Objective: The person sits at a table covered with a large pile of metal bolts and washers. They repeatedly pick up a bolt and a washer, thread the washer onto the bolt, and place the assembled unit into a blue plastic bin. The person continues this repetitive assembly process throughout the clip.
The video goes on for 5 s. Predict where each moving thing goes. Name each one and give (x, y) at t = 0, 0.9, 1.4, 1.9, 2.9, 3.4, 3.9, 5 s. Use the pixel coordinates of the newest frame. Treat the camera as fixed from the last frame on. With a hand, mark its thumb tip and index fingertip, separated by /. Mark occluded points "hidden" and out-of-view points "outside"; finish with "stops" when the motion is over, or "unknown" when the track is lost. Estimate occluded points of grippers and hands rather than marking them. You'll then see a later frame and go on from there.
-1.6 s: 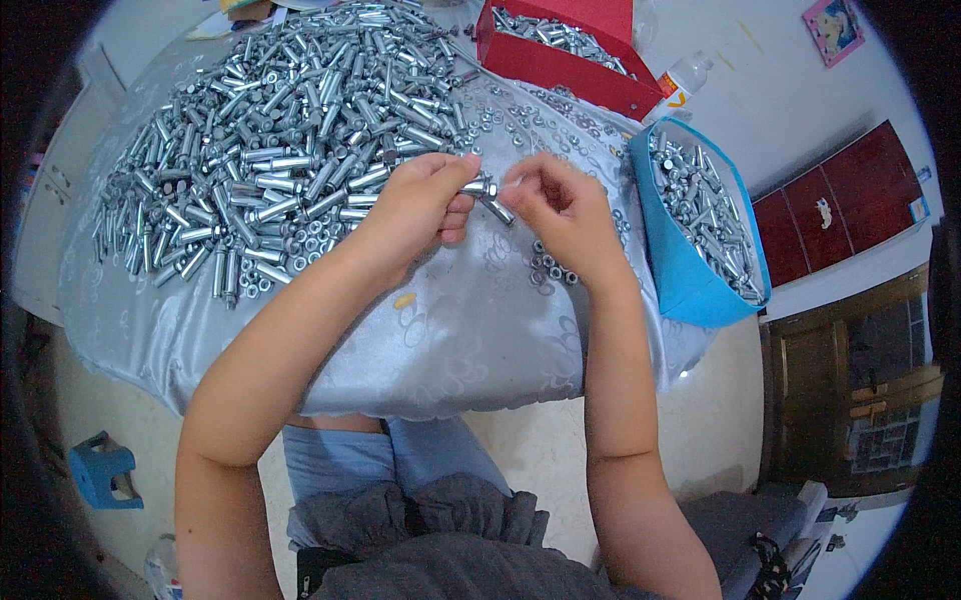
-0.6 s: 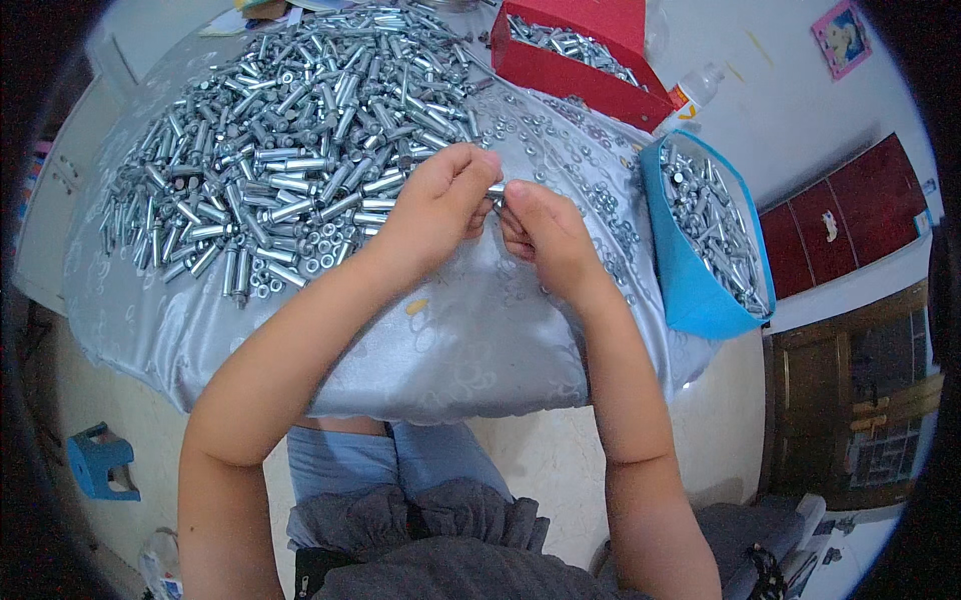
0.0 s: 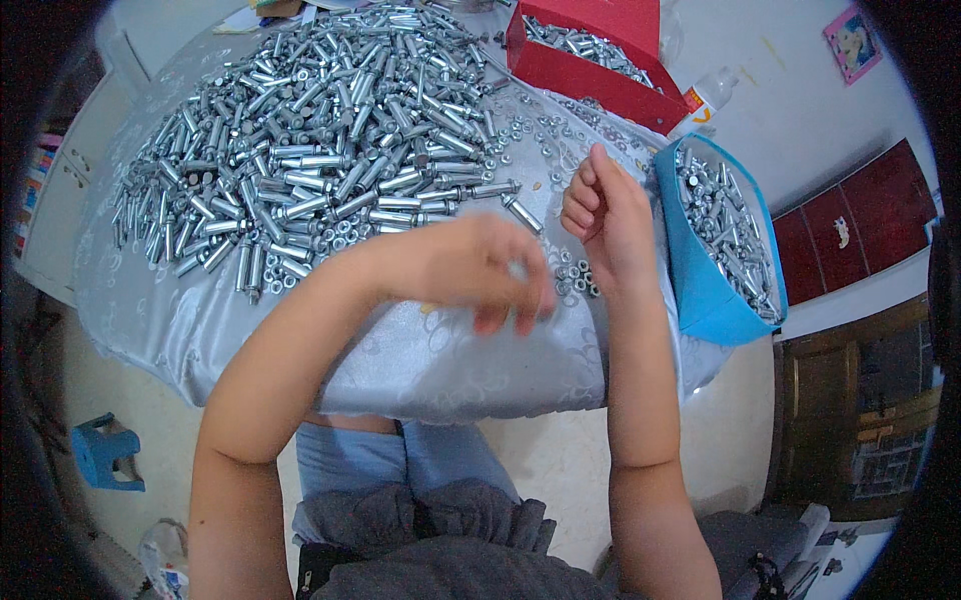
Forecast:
left hand: (533, 301)/(534, 292) (543, 196)/(564, 226) (568, 237)/(577, 265) (571, 237)/(578, 264) (541, 178)/(541, 198) (515, 154)/(519, 177) (520, 164)/(513, 179) (435, 126)/(423, 99)
right hand: (599, 148)/(587, 182) (546, 160)/(544, 177) (514, 101)/(496, 84) (507, 87)/(498, 73) (493, 50)/(489, 42) (487, 49)/(486, 45) (488, 67)/(492, 63) (524, 163)/(525, 145)

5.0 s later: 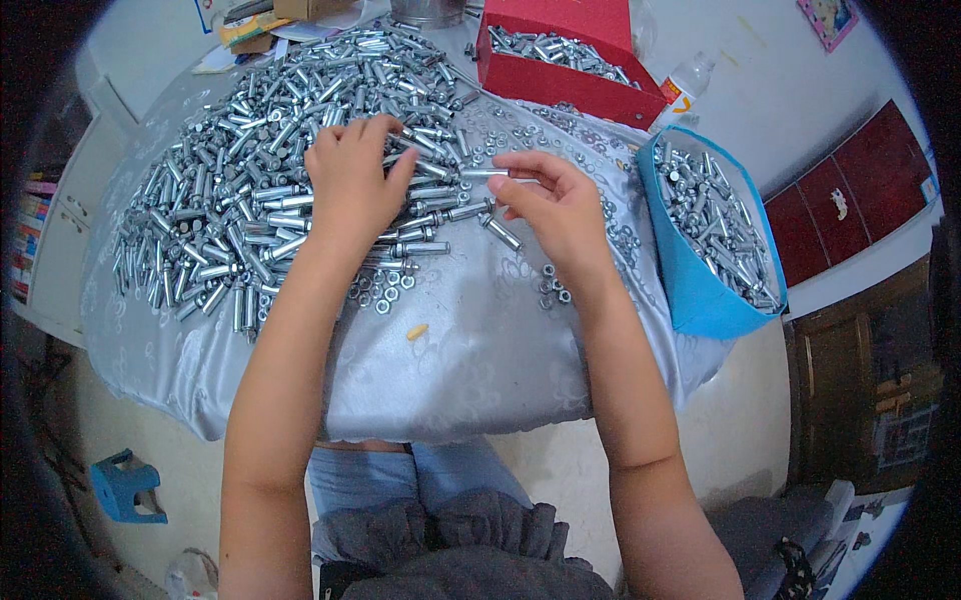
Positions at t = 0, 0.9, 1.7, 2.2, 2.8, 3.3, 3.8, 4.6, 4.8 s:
silver sleeve anchor bolt: (490, 174) (456, 172) (497, 197) (483, 200) (407, 160) (429, 171) (432, 176) (449, 184) (456, 186)
small metal washer: hidden hidden hidden hidden hidden hidden (569, 180) (543, 174) (504, 191)
left hand: (409, 153)/(394, 127) (442, 159)/(435, 155) (475, 194)/(469, 213) (487, 175)/(492, 211) (415, 141)/(429, 159) (431, 154)/(440, 177) (436, 157)/(445, 178) (454, 166)/(456, 189) (463, 172)/(464, 192)
right hand: (496, 182)/(497, 163) (479, 206)/(485, 180) (488, 204)/(492, 167) (496, 192)/(494, 181) (577, 159)/(580, 155) (595, 193)/(594, 182) (575, 185)/(582, 177) (548, 172)/(546, 156) (518, 188)/(511, 170)

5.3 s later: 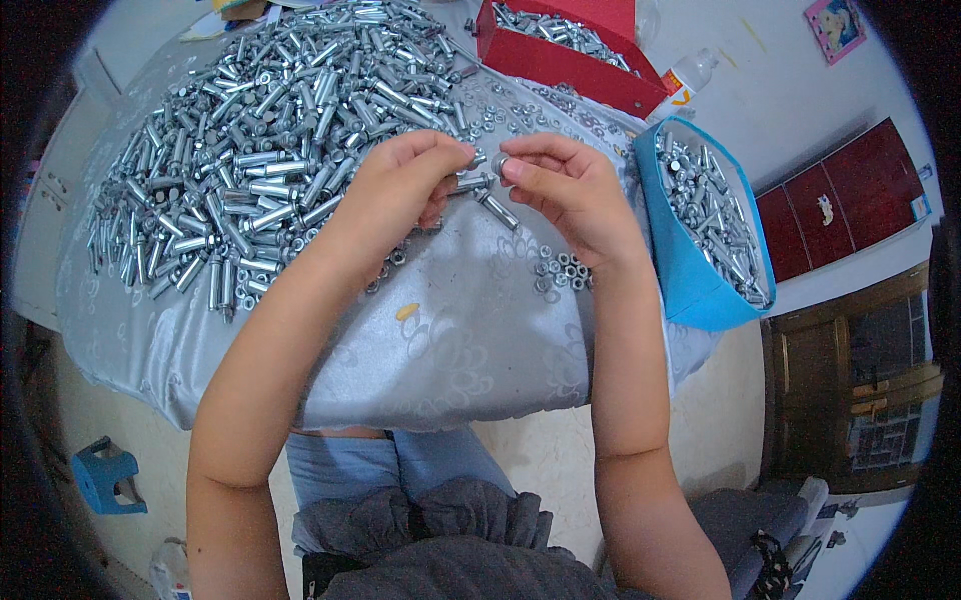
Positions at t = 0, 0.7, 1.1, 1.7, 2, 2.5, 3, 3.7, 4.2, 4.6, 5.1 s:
silver sleeve anchor bolt: (463, 165) (469, 180) (455, 191) (453, 159) (417, 137) (424, 141) (430, 144) (454, 162) (445, 173) (451, 182) (454, 184)
small metal washer: (500, 165) (495, 177) (481, 185) (468, 153) hidden hidden hidden hidden (456, 173) (461, 183) (466, 184)
silver hex nut: hidden hidden hidden hidden hidden hidden (437, 218) (469, 157) (468, 174) (474, 183) (479, 183)
left hand: (468, 150)/(470, 168) (477, 160)/(476, 177) (463, 164)/(459, 189) (460, 128)/(461, 164) (425, 111)/(439, 141) unknown
right hand: (513, 168)/(502, 149) (508, 178)/(501, 142) (492, 186)/(489, 157) (470, 179)/(472, 158) (429, 265)/(419, 247) (429, 275)/(428, 258) (445, 234)/(449, 211) (479, 174)/(474, 147) (479, 196)/(482, 175) (484, 211)/(488, 178) (477, 208)/(484, 174)

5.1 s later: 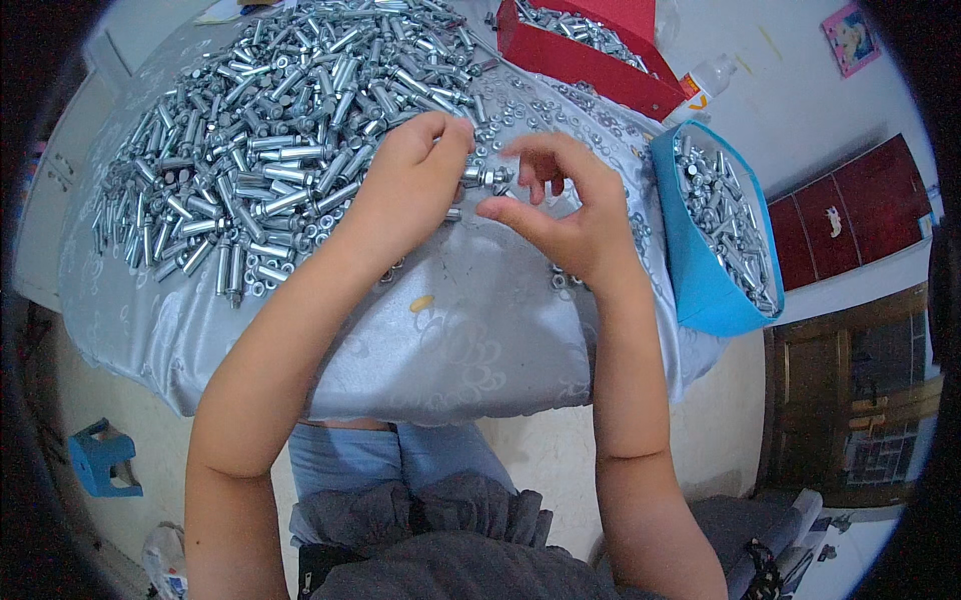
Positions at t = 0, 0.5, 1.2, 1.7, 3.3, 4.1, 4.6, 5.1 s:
silver sleeve anchor bolt: (476, 177) (479, 188) (495, 181) hidden hidden hidden hidden hidden
left hand: (472, 123)/(473, 154) (475, 140)/(477, 161) (501, 148)/(484, 137) (499, 208)/(513, 246) (412, 129)/(486, 157) (398, 142)/(462, 162) (393, 130)/(450, 147) (404, 123)/(453, 139)
right hand: (499, 202)/(508, 168) (480, 207)/(500, 181) (524, 141)/(503, 212) (657, 116)/(619, 162) outside (491, 33)/(494, 28) (497, 46)/(492, 36) (495, 49)/(496, 37)

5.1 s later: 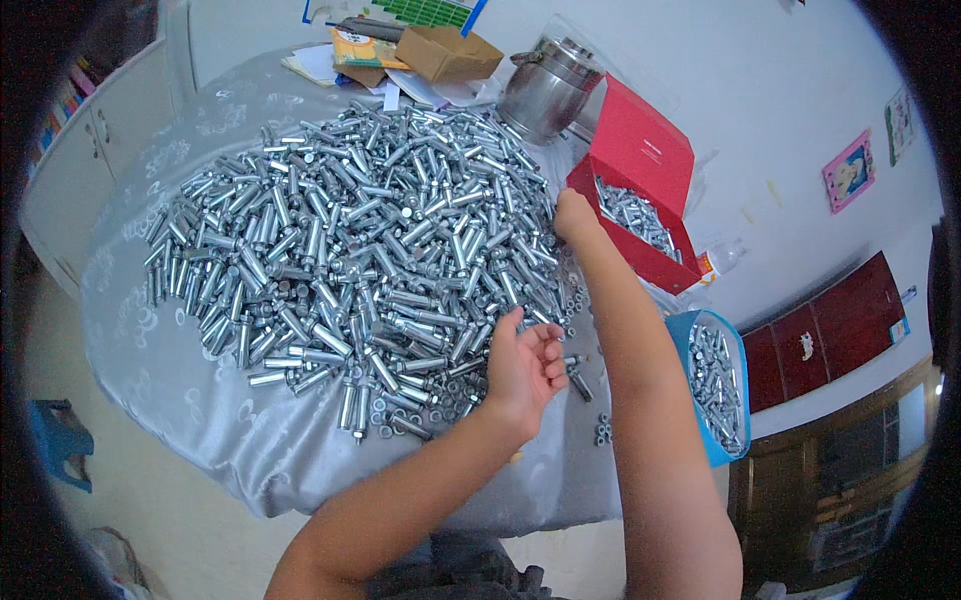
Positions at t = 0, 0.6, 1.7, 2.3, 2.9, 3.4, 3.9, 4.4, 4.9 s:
silver sleeve anchor bolt: hidden (579, 328) (575, 333) (581, 332) (590, 335) (592, 360) (531, 294) (540, 291) (584, 342)
left hand: (519, 308)/(555, 333) (583, 317)/(578, 301) (579, 319)/(572, 298) (574, 321)/(565, 298) (579, 319)/(574, 329) (604, 347)/(586, 371) (537, 283)/(544, 296) (546, 277)/(555, 290) (591, 333)/(582, 345)
right hand: (560, 213)/(562, 200) (575, 345)/(585, 318) (573, 357)/(581, 335) (585, 348)/(599, 326) (609, 348)/(609, 332) (602, 368)/(604, 356) (556, 379)/(557, 359) (543, 368)/(551, 356) (603, 350)/(598, 335)

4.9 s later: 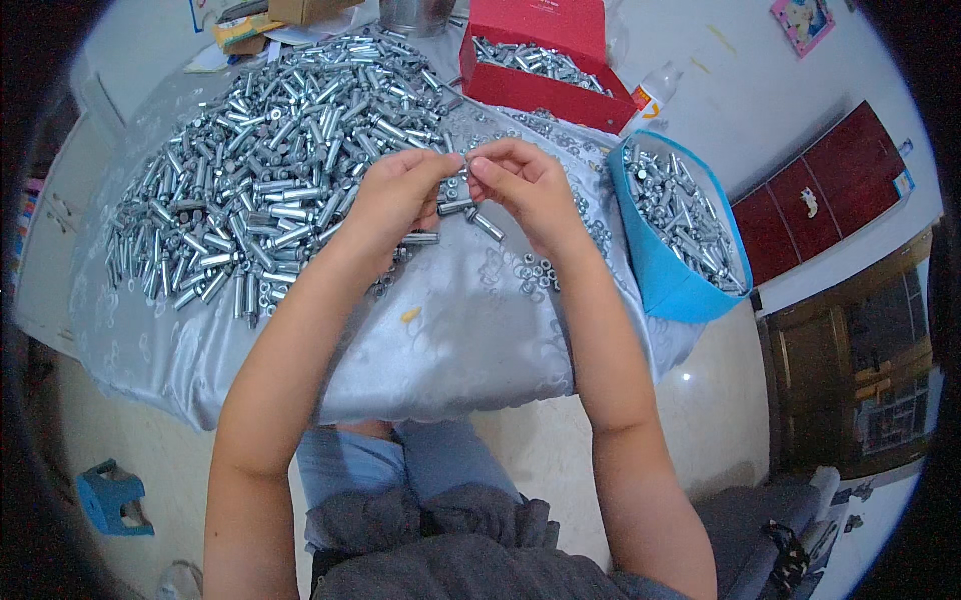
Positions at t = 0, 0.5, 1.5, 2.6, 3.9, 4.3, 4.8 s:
silver sleeve anchor bolt: (451, 169) (440, 169) (444, 173) (439, 191) (454, 207) (466, 210) (472, 209)
small metal washer: hidden hidden hidden (532, 175) (470, 200) hidden hidden
silver hex nut: hidden hidden hidden hidden hidden (519, 250) (503, 236)
left hand: (453, 156)/(451, 175) (446, 157)/(438, 172) (445, 153)/(450, 180) (447, 175)/(460, 193) (466, 185)/(465, 201) (475, 189)/(485, 209) (475, 194)/(488, 211)
right hand: (475, 171)/(470, 160) (465, 167)/(467, 162) (481, 171)/(479, 163) (535, 173)/(542, 171) (481, 195)/(474, 189) (524, 252)/(531, 243) (509, 240)/(522, 235)

